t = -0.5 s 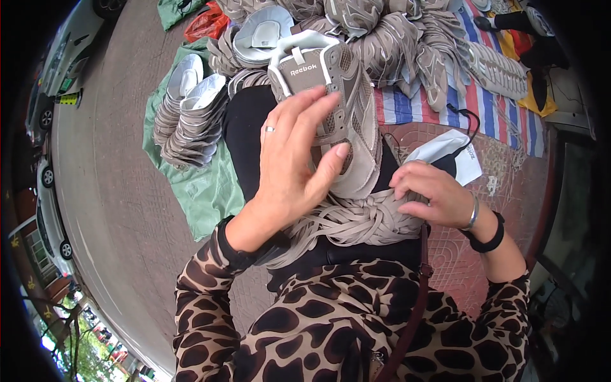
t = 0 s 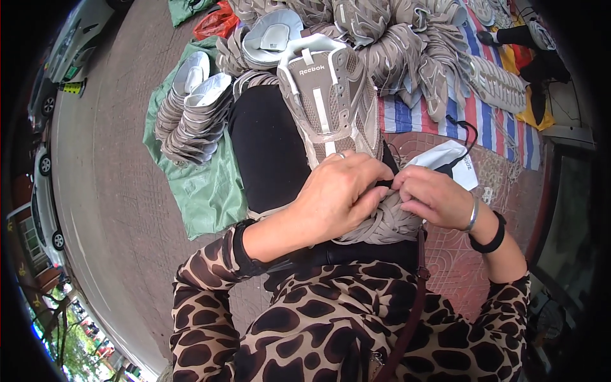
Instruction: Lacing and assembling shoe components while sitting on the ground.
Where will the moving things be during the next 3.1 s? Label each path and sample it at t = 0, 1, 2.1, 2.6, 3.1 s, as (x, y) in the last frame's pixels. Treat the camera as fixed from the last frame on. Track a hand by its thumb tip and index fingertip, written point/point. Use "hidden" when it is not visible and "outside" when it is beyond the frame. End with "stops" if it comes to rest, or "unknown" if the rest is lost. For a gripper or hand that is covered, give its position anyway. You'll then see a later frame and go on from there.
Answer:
flat beige shoelace: hidden (482, 162) (382, 86) (484, 76) (392, 115)
left hand: (380, 193)/(386, 176) (398, 216)/(400, 219) (363, 74)/(380, 77) (392, 172)/(410, 177) (293, 175)/(293, 190)
right hand: (407, 209)/(410, 201) (542, 94)/(531, 64) (355, 140)/(345, 137) unknown

